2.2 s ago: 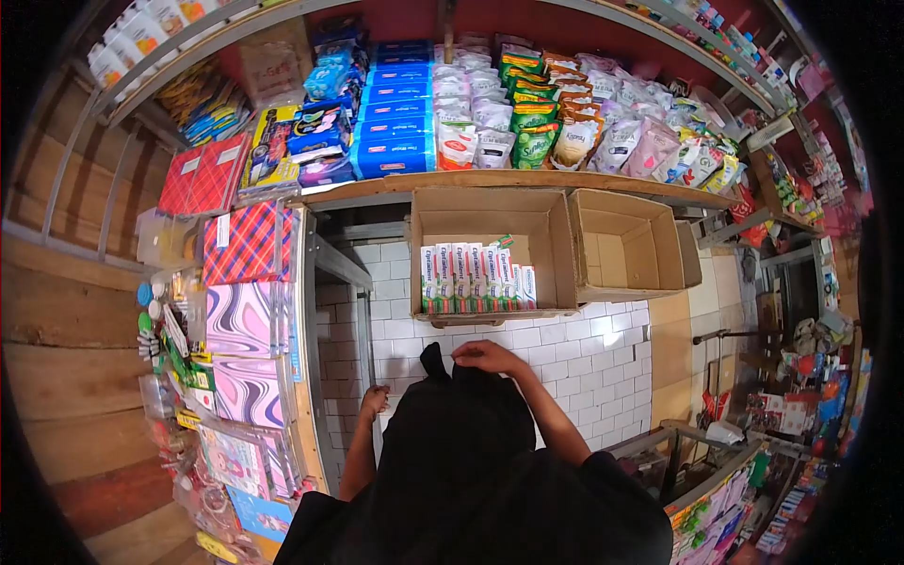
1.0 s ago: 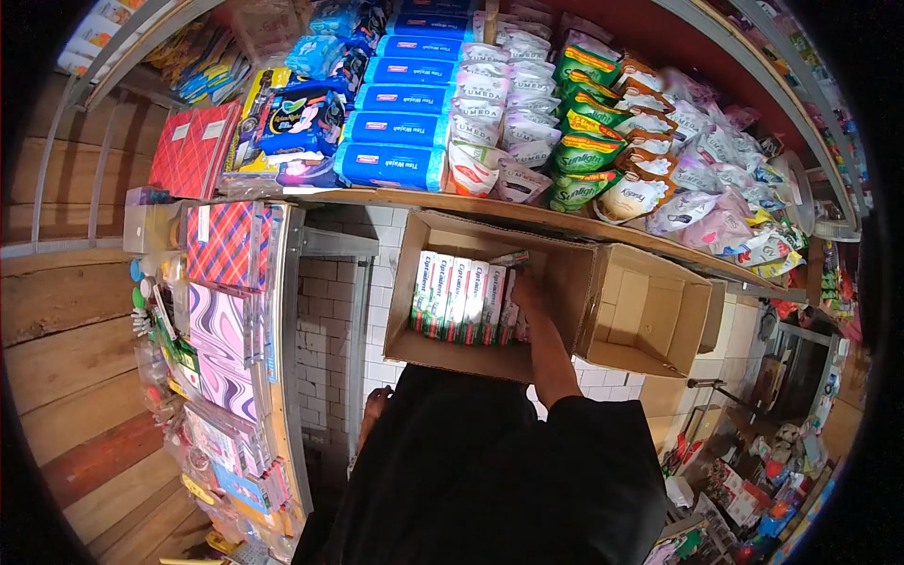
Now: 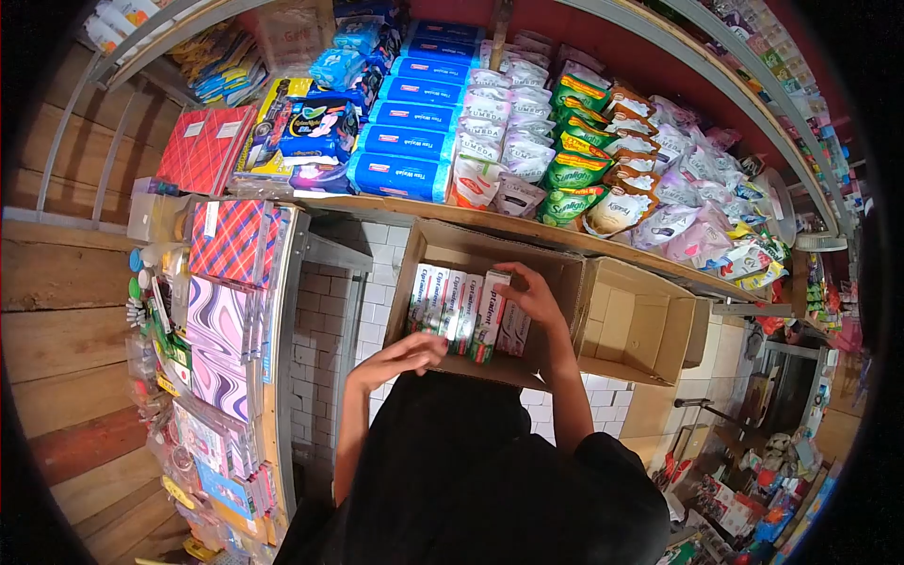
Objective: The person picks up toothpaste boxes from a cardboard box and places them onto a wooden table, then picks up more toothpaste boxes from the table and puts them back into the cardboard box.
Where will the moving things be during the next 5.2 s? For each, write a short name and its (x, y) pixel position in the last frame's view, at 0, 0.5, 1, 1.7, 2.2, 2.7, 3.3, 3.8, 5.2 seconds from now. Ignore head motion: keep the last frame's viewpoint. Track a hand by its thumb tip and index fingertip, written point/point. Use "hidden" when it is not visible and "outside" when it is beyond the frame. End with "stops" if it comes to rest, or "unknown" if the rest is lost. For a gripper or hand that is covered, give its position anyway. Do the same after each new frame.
green and white Ciptadent toothpaste box: (489, 316) (445, 318) (418, 328) (414, 329) (389, 338) (358, 366) (344, 430) (347, 518) outside
green and white Ciptadent toothpaste box: hidden hidden hidden (484, 317) (469, 313) (418, 343) (376, 390) (351, 484) outside
left hand: (430, 360)/(441, 342) (450, 341)/(450, 312) (427, 351)/(423, 323) (422, 351)/(419, 322) (397, 360)/(394, 322) (372, 386)/(369, 350) (368, 433)/(353, 410) (366, 514)/(350, 501) outside
right hand: (499, 288)/(497, 270) (473, 252)/(463, 254) (470, 289)/(477, 270) (461, 315)/(478, 283) (465, 317)/(474, 291) (418, 327)/(413, 314) (375, 398)/(358, 365) (360, 492)/(330, 478) outside

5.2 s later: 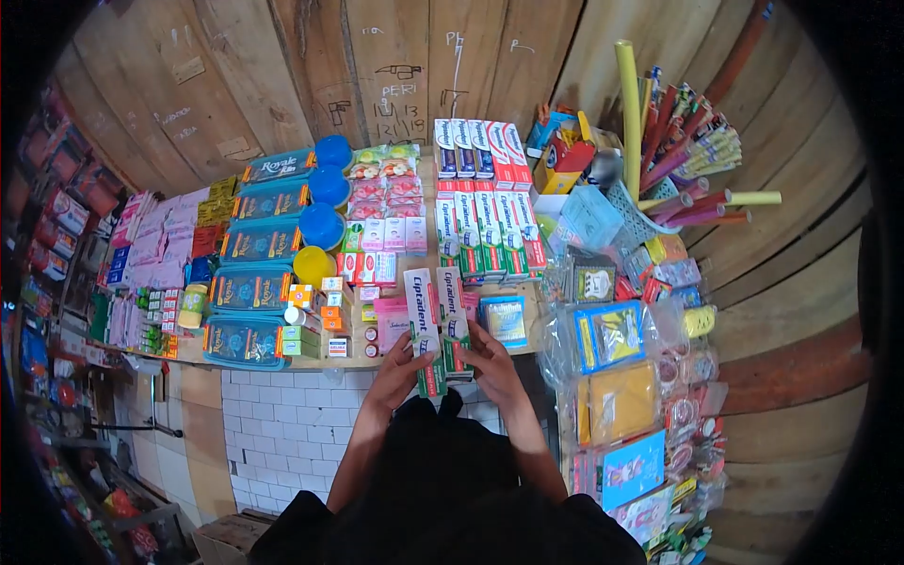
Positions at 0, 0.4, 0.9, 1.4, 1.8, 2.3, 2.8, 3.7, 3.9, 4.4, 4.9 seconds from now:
green and white Ciptadent toothpaste box: (424, 331) (424, 302) (424, 275) (427, 277) (429, 282) (522, 281) (527, 246) (523, 237) stops
green and white Ciptadent toothpaste box: (453, 323) (455, 283) (447, 237) stops
left hand: (429, 356)/(426, 329) (432, 309)/(430, 290) (425, 268)/(428, 252) (427, 268)/(430, 254) (437, 273)/(438, 259) (536, 276)/(534, 265) (541, 265)/(540, 255) (532, 271)/(533, 263) (526, 280)/(531, 276) (516, 342)/(520, 354) (453, 432)/(446, 428)
right hand: (461, 354)/(465, 323) (451, 333)/(459, 282) (454, 281)/(455, 237) (456, 280)/(459, 244) (461, 286)/(467, 255) (532, 314)/(548, 265) (552, 281)/(557, 243) (544, 272)/(552, 240) (543, 274)/(556, 242) (528, 300)/(537, 299) (451, 409)/(453, 416)

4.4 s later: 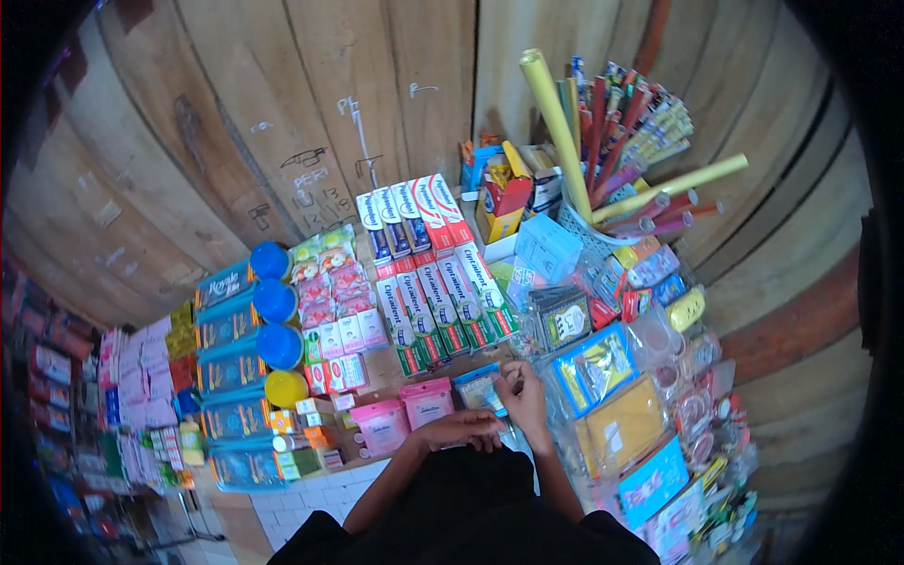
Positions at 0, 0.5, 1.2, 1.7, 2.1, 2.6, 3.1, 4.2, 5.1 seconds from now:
left hand: (494, 426)/(503, 431) (461, 511)/(455, 507) (431, 488)/(418, 479) (450, 522)/(440, 511) (505, 555)/(499, 547) outside outside outside outside
right hand: (497, 378)/(507, 373) (458, 481)/(463, 483) (426, 563)/(426, 564) outside outside outside outside outside outside

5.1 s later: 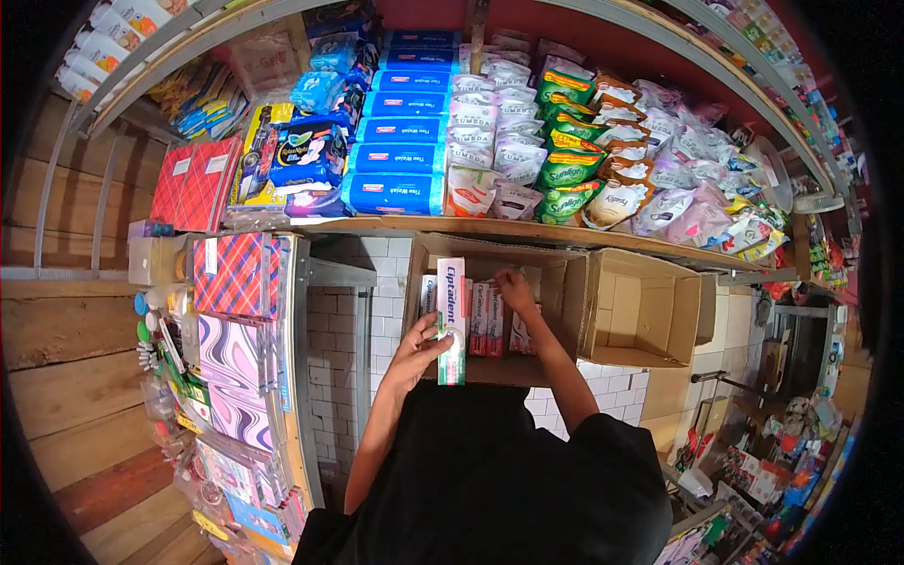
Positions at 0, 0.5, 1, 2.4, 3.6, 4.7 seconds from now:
green and white Ciptadent toothpaste box: (451, 321) (441, 323) (442, 319) (404, 360) (378, 462) outside
red and white Ciptadent toothpaste box: (496, 322) (495, 319) (498, 319) (416, 405) (368, 491) outside
left hand: (450, 341)/(443, 316) (443, 343)/(437, 318) (445, 338)/(439, 313) (399, 376)/(401, 349) (389, 472)/(374, 455) outside
right hand: (496, 273)/(496, 276) (495, 304)/(493, 284) (503, 307)/(505, 288) (449, 332)/(442, 327) (420, 460)/(378, 424) outside

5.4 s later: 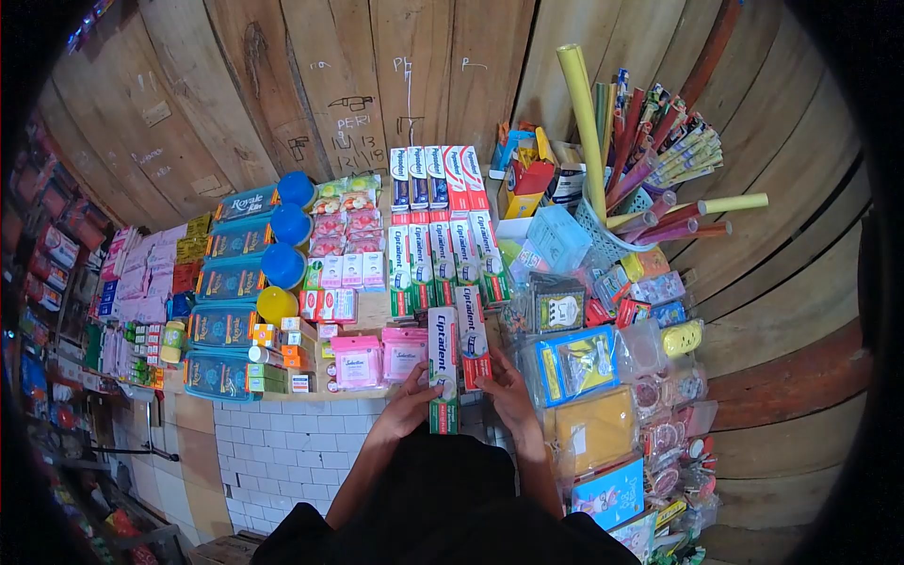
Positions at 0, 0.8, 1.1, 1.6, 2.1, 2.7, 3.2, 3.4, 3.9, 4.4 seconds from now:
green and white Ciptadent toothpaste box: (442, 369) (441, 338) (437, 334) (437, 330) (448, 325) (448, 292) (446, 272) (444, 266) stops
red and white Ciptadent toothpaste box: (473, 338) (467, 277) (467, 265) stops
left hand: (439, 389)/(439, 364) (434, 342)/(435, 318) (429, 334)/(432, 314) (430, 344)/(428, 312) (442, 340)/(442, 306) (438, 336)/(437, 305) (433, 327)/(434, 304) (432, 328)/(433, 305) (433, 350)/(447, 338) (454, 433)/(450, 434)
right hand: (477, 383)/(487, 345) (482, 328)/(476, 295) (474, 306)/(474, 278) (462, 314)/(461, 293) (442, 373)/(450, 326) (458, 339)/(457, 303) (448, 315)/(449, 287) (447, 308)/(450, 280) (454, 332)/(456, 318) (452, 410)/(458, 421)

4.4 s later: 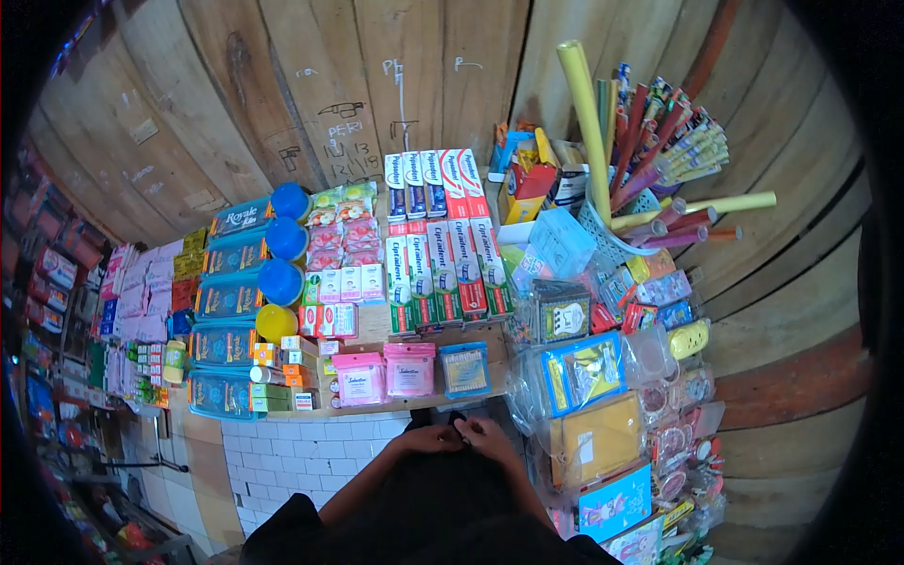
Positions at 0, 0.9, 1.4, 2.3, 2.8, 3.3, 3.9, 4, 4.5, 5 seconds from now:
left hand: (461, 446)/(457, 446) (429, 479)/(419, 474) (416, 508)/(413, 500) (441, 552)/(442, 546) outside outside outside outside outside outside
right hand: (457, 425)/(464, 434) (440, 492)/(434, 499) (414, 542)/(406, 540) outside outside outside outside outside outside outside

